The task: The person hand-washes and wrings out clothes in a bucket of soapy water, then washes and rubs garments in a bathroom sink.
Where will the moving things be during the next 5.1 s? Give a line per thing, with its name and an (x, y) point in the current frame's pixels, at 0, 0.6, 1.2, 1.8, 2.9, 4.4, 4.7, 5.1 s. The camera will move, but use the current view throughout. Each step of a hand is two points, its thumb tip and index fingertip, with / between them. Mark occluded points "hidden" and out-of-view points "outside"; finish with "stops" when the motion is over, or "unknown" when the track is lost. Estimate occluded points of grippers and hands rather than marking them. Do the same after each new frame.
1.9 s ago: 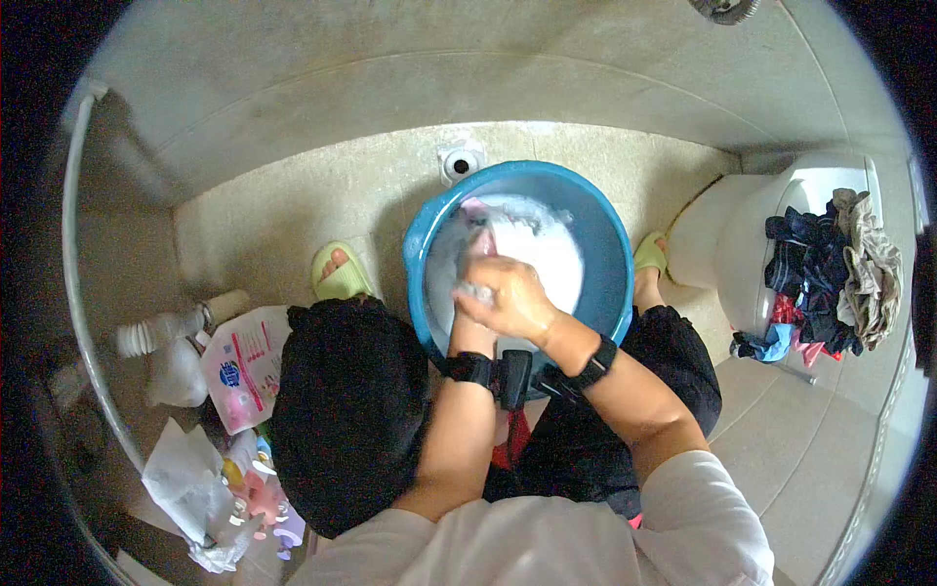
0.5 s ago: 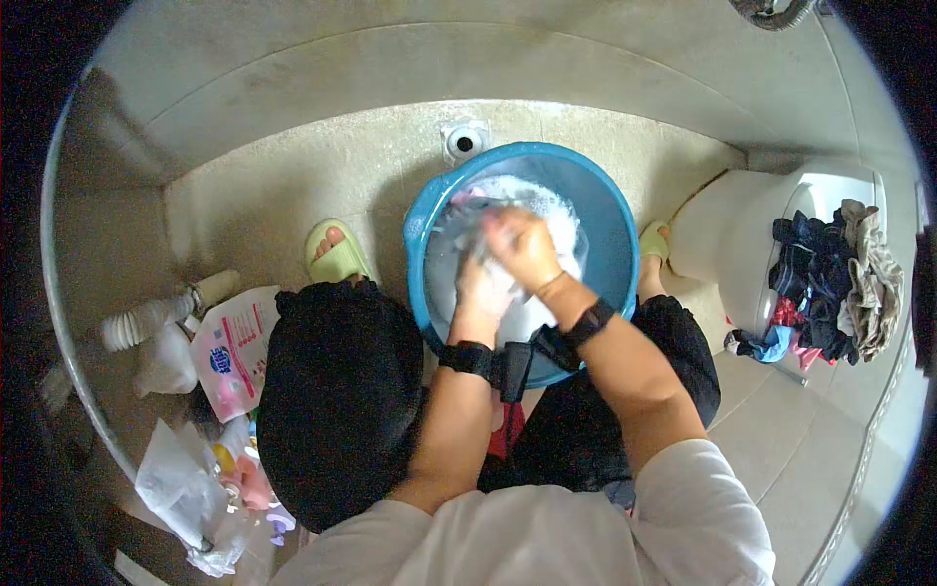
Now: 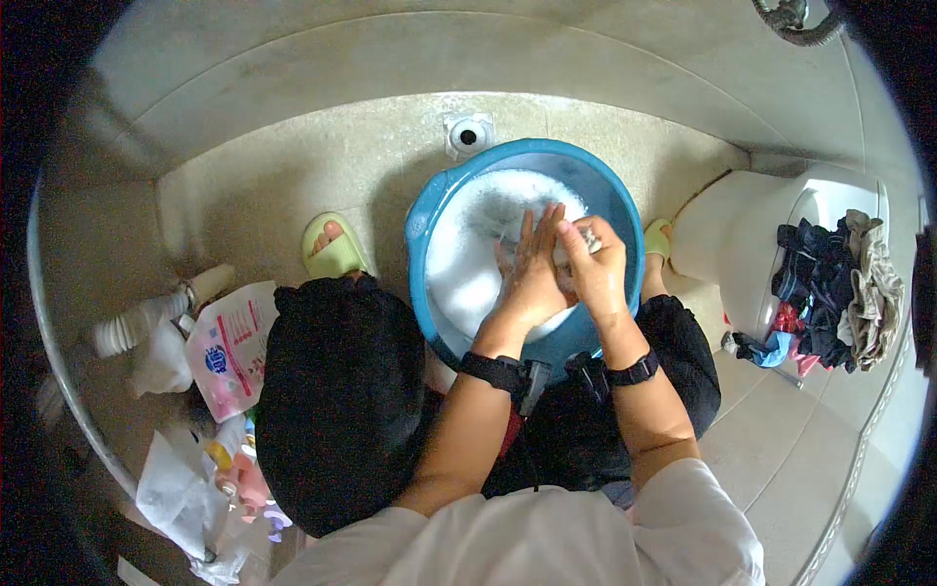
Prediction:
wet white garment with pink and blue print: (564, 249) (482, 189) (543, 238) (553, 248) (539, 249) (546, 254) (522, 241) (517, 245)
left hand: (577, 279)/(563, 202) (509, 219)/(489, 184) (555, 257)/(546, 222) (564, 261)/(563, 234) (531, 219)/(539, 221) (552, 271)/(541, 230) (473, 229)/(461, 220) (481, 208)/(504, 213)
right hand: (560, 225)/(564, 231) (494, 288)/(498, 275) (555, 241)/(562, 238) (615, 231)/(608, 220) (577, 251)/(581, 253) (536, 257)/(548, 245) (490, 243)/(492, 235) (528, 250)/(515, 224)

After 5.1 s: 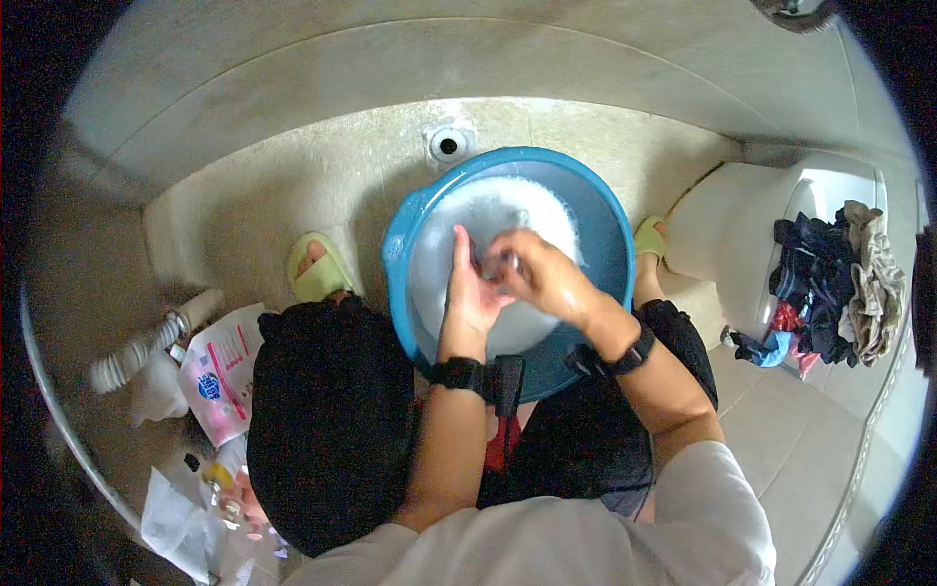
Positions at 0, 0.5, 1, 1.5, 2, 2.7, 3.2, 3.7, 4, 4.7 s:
wet white garment with pink and blue print: (498, 261) (516, 259) (487, 264) (495, 261) (514, 245) (499, 259) (530, 261) (519, 251) (500, 271) (528, 250)
left hand: (459, 225)/(485, 227) (503, 243)/(509, 238) (466, 250)/(443, 238) (475, 237)/(513, 234) (503, 253)/(482, 236) (472, 222)/(513, 216) (539, 270)/(528, 251) (475, 253)/(441, 247) (470, 232)/(510, 230) (528, 292)/(485, 222)
right hand: (508, 267)/(493, 241) (519, 218)/(522, 226) (477, 264)/(484, 250) (466, 321)/(466, 306) (550, 219)/(559, 213) (477, 324)/(469, 298) (558, 224)/(569, 222) (505, 270)/(506, 257) (483, 312)/(478, 294) (557, 212)/(556, 223)

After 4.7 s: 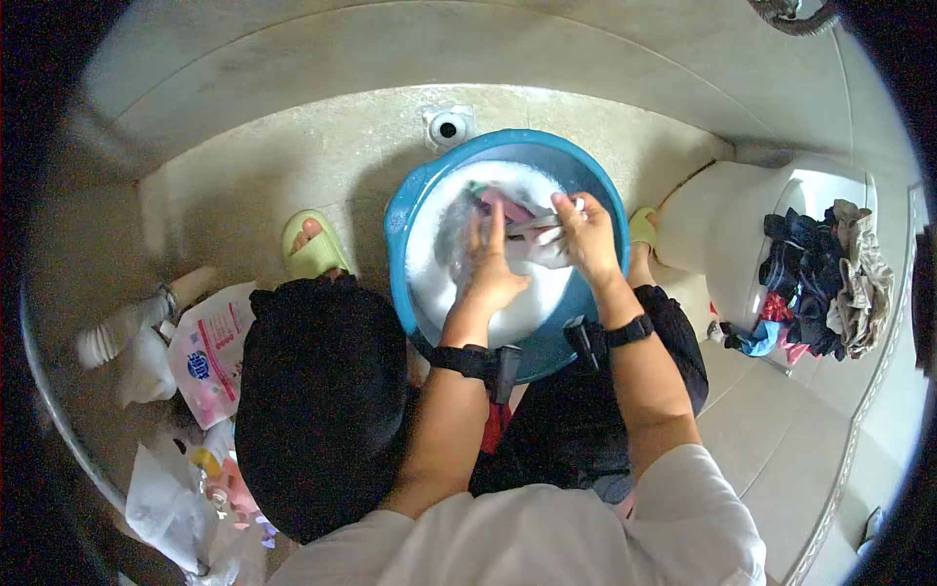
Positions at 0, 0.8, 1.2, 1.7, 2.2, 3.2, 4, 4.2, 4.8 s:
wet white garment with pink and blue print: (527, 230) (544, 234) (534, 247) (534, 254) (525, 266) (472, 224) (515, 212) (534, 209) (455, 215)
left hand: (526, 271)/(485, 202) (561, 256)/(539, 200) (530, 227)/(541, 226) (524, 230)/(541, 231) (545, 258)/(540, 249) (472, 226)/(497, 216) (464, 217)/(448, 216) (501, 229)/(488, 233) (487, 231)/(472, 206)
right hand: (557, 194)/(555, 205) (568, 219)/(577, 213) (557, 216)/(563, 222) (560, 208)/(560, 191) (543, 239)/(555, 237) (458, 250)/(465, 236) (512, 206)/(513, 194) (568, 197)/(575, 190) (519, 202)/(526, 189)

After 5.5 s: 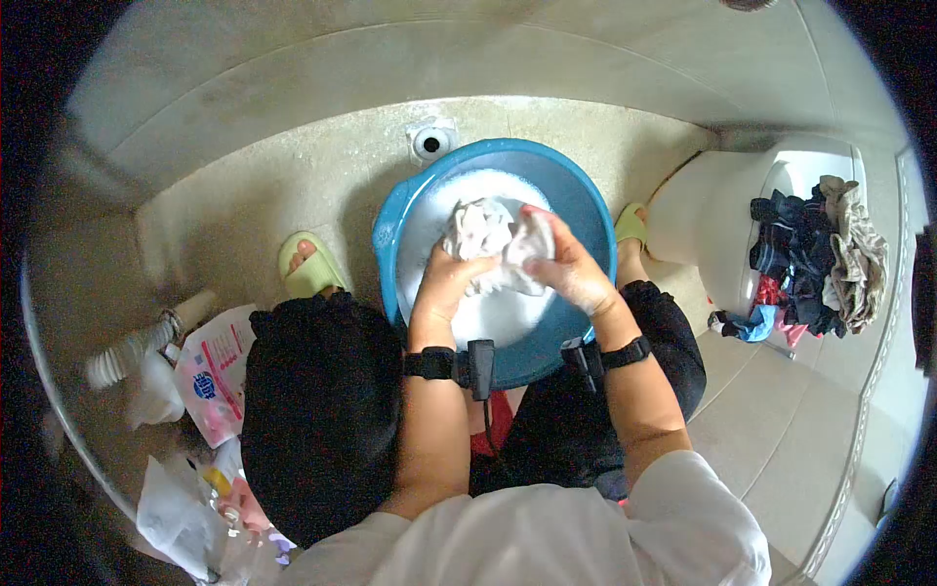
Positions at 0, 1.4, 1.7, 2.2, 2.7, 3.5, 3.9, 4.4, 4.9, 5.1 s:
wet white garment with pink and blue print: (495, 239) (473, 234) (509, 243) (478, 247) (484, 237) (485, 218) (475, 224) (483, 244) (470, 234) (486, 224)
left hand: (498, 252)/(490, 216) (498, 250)/(484, 218) (524, 265)/(518, 225) (496, 261)/(452, 213) (453, 224)/(481, 227) (460, 244)/(438, 239) (434, 216)/(470, 220) (481, 232)/(479, 227) (459, 230)/(432, 228) (431, 218)/(461, 222)
right hand: (527, 260)/(526, 207) (576, 230)/(585, 240) (540, 218)/(542, 205) (488, 251)/(495, 232) (501, 256)/(493, 238) (491, 238)/(496, 222) (493, 259)/(496, 236) (495, 207)/(498, 198) (466, 235)/(464, 215) (495, 267)/(493, 245)

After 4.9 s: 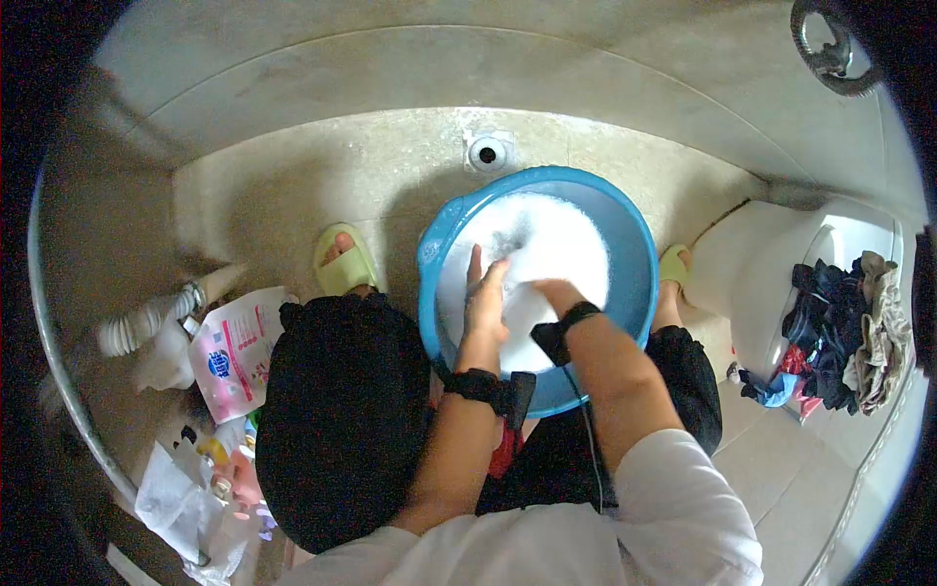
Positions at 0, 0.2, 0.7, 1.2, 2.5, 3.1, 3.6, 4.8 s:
wet white garment with pink and blue print: (515, 256) (539, 258) (528, 279) (517, 253) (524, 256) (512, 283) (525, 248) (528, 241)
left hand: (508, 255)/(478, 245) (481, 239)/(509, 244) (522, 262)/(525, 257) (511, 259)/(473, 245) (505, 250)/(476, 244) (520, 262)/(527, 254) (516, 256)/(484, 244) (494, 256)/(470, 247)
right hand: (511, 258)/(512, 236) (540, 303)/(542, 281) (534, 236)/(538, 226) (507, 269)/(506, 251) (511, 257)/(515, 240) (495, 271)/(498, 256) (505, 283)/(506, 267) (522, 269)/(523, 254)

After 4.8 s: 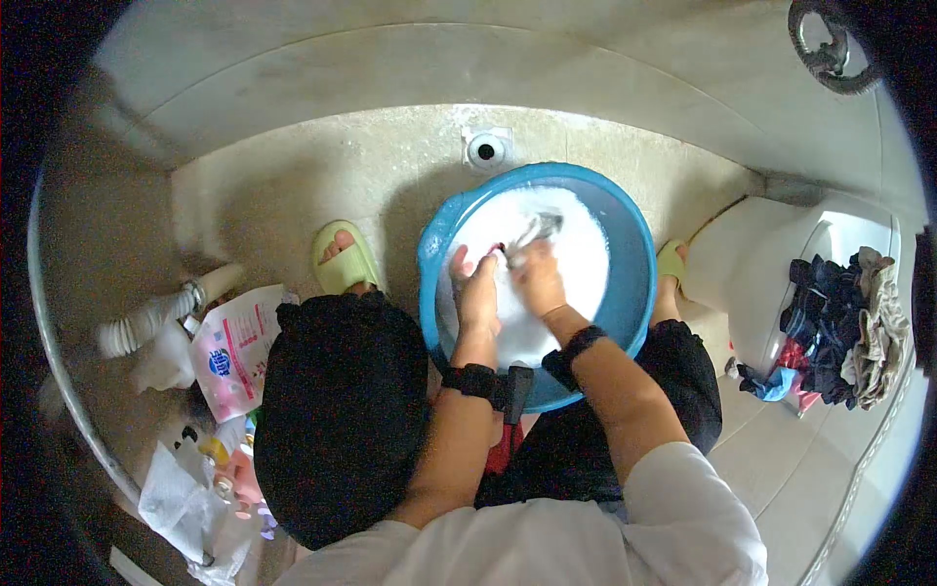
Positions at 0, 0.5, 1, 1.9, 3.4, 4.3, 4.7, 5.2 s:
wet white garment with pink and blue print: (527, 237) (521, 264) (553, 257) (567, 287) (545, 262) (524, 263) (540, 259) (528, 258)
left hand: (494, 252)/(469, 243) (494, 221)/(546, 225) (560, 265)/(554, 245) (592, 322)/(598, 288) (539, 251)/(542, 244) (501, 235)/(545, 238) (536, 261)/(529, 251) (514, 246)/(503, 268)
right hand: (521, 265)/(522, 250) (515, 324)/(515, 306) (585, 224)/(595, 229) (575, 287)/(594, 276) (569, 226)/(580, 234) (475, 324)/(486, 313) (569, 221)/(577, 226) (539, 250)/(539, 233)

